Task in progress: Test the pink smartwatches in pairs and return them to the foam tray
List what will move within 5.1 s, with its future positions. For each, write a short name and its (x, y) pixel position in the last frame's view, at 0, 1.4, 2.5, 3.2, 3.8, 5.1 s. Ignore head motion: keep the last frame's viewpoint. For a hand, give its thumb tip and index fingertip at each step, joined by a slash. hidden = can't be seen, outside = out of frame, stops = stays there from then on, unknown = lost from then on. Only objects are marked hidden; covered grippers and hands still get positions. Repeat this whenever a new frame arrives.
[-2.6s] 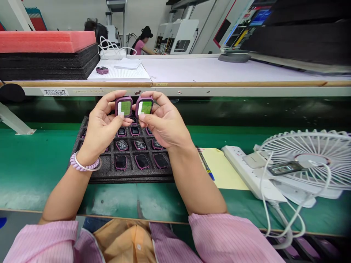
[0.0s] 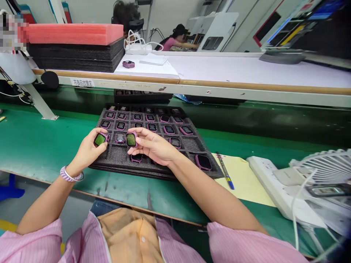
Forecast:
pink smartwatch: (100, 140) (101, 148) stops
pink smartwatch: (132, 140) hidden (124, 151) stops
pink smartwatch: (137, 156) hidden (128, 130) stops
pink smartwatch: hidden (158, 146) (147, 126) (142, 130) stops
left hand: (108, 143)/(106, 133) (142, 161)/(137, 151) (134, 135)/(133, 125) stops
right hand: (131, 140)/(128, 132) (151, 149)/(155, 148) (148, 129)/(144, 119) (143, 133)/(140, 123) stops

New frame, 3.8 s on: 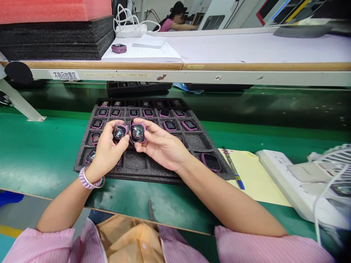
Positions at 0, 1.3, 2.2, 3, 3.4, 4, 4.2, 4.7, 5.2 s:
pink smartwatch: (119, 133) (120, 134) (120, 134) (126, 133) (128, 134) stops
pink smartwatch: (138, 133) (137, 134) (137, 135) (143, 132) stops
left hand: (126, 135)/(123, 124) (127, 136)/(124, 124) (128, 137)/(125, 125) (131, 135)/(126, 123) (131, 137)/(127, 126) (133, 137)/(128, 125) stops
right hand: (138, 135)/(135, 121) (138, 137)/(134, 124) (138, 136)/(134, 124) (142, 136)/(139, 122) (140, 137)/(138, 123) (144, 141)/(138, 123) (142, 141)/(140, 123) (140, 133)/(140, 124) (142, 139)/(140, 125)

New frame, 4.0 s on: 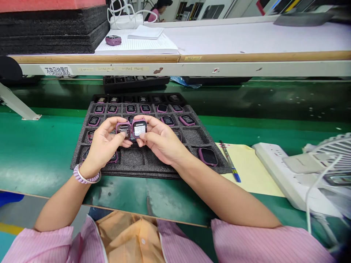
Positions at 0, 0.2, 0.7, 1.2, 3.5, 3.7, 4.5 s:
pink smartwatch: (124, 130) (125, 129) (127, 132) (126, 131) hidden (149, 151) hidden
right hand: (140, 138)/(135, 120) (139, 138)/(136, 119) (136, 129)/(136, 121) (138, 135)/(136, 121) unknown

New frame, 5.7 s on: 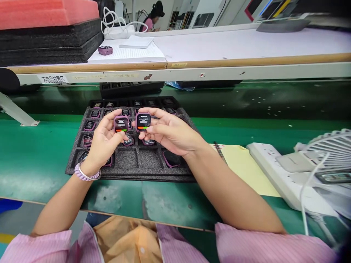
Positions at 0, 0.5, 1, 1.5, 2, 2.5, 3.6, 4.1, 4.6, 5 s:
pink smartwatch: (121, 124) (123, 124) (123, 126) (124, 127) (124, 127) (124, 128) (128, 131) (127, 129) (122, 123) (121, 124)
left hand: (129, 132)/(121, 111) (132, 133)/(123, 110) (129, 135)/(123, 116) (128, 135)/(123, 117) (131, 135)/(124, 118) (133, 135)/(124, 118) (131, 132)/(128, 117) (126, 135)/(128, 117) (125, 132)/(118, 108) (128, 131)/(118, 110)

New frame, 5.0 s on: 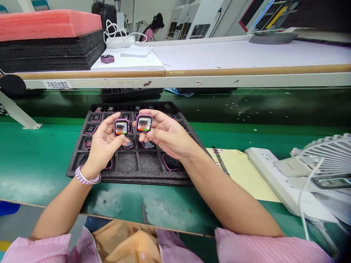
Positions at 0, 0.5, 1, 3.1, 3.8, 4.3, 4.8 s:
pink smartwatch: (144, 123) (145, 124) (145, 126) (159, 121) (137, 131) stops
left hand: (128, 135)/(119, 114) (133, 134)/(122, 116) (133, 136)/(122, 115) (120, 126)/(119, 110) (129, 141)/(122, 123) (126, 137)/(124, 123) (127, 143)/(124, 123)
right hand: (144, 135)/(139, 113) (142, 135)/(139, 114) (144, 129)/(140, 115) (160, 116)/(148, 111) (139, 140)/(136, 122) stops

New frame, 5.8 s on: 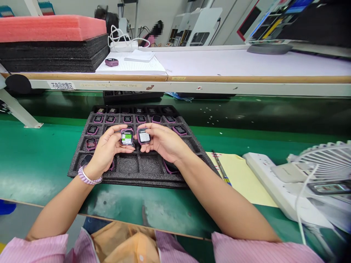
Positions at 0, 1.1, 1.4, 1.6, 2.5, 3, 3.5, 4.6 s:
pink smartwatch: (127, 137) (128, 141) (127, 159) (129, 161) stops
pink smartwatch: (144, 136) (160, 142) (154, 153) (150, 161) stops
pink smartwatch: (171, 167) (171, 167) (163, 158) (158, 152) (137, 128) (126, 123) (123, 133) (123, 135)
pink smartwatch: hidden hidden (201, 164) (201, 164) (195, 164) (139, 129) (138, 134) (140, 135)
left hand: (124, 133)/(125, 127) (136, 153)/(132, 131) (130, 168)/(130, 154) (139, 169)/(135, 153) (146, 128)/(140, 125) (130, 129)/(128, 118) (130, 136)/(125, 125) (131, 138)/(125, 127)
right hand: (142, 133)/(139, 129) (163, 146)/(155, 131) (151, 163)/(147, 147) (150, 166)/(144, 151) (192, 166)/(191, 160) (141, 129)/(137, 120) (140, 137)/(133, 125) (140, 137)/(134, 126)

